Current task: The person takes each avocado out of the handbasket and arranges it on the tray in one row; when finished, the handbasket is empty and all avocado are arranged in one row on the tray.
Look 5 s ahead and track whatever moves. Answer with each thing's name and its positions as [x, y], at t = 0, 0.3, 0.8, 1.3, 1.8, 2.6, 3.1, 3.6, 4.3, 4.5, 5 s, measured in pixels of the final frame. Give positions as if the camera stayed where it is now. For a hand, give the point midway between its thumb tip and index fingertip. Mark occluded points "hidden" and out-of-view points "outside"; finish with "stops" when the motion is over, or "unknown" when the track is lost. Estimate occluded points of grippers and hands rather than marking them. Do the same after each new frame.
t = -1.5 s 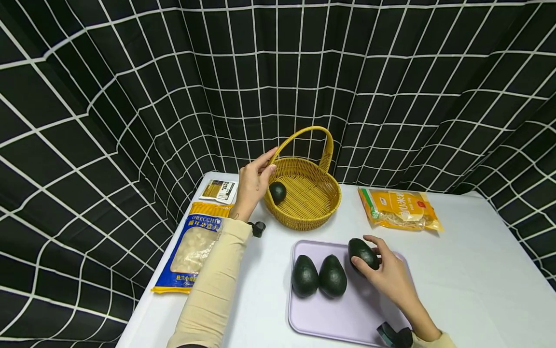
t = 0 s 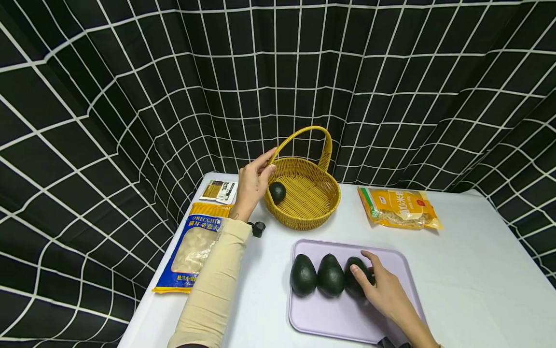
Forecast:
right hand: [362, 260] [364, 260] [366, 255] [358, 224] [318, 195] [287, 184] [280, 183] [275, 185] stops

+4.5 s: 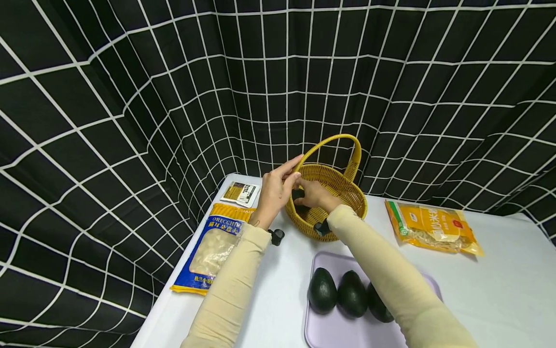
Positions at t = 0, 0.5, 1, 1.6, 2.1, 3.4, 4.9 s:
dark green avocado: [299, 198] [299, 199] [300, 202] [302, 202] [307, 201] [345, 208] [405, 244]
right hand: [300, 195] [297, 194] [301, 201] [303, 200] [307, 197] [344, 203] [405, 236]

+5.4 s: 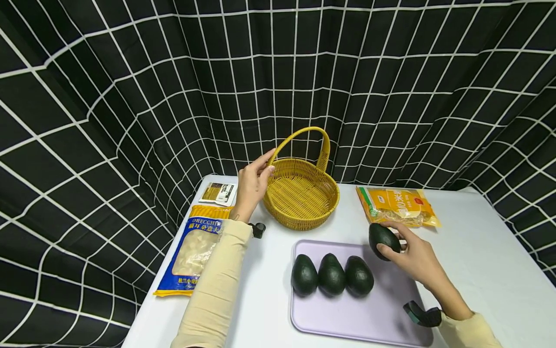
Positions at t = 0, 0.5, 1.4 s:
dark green avocado: [384, 242] [388, 263] [385, 276]
right hand: [385, 235] [389, 256] [387, 269]

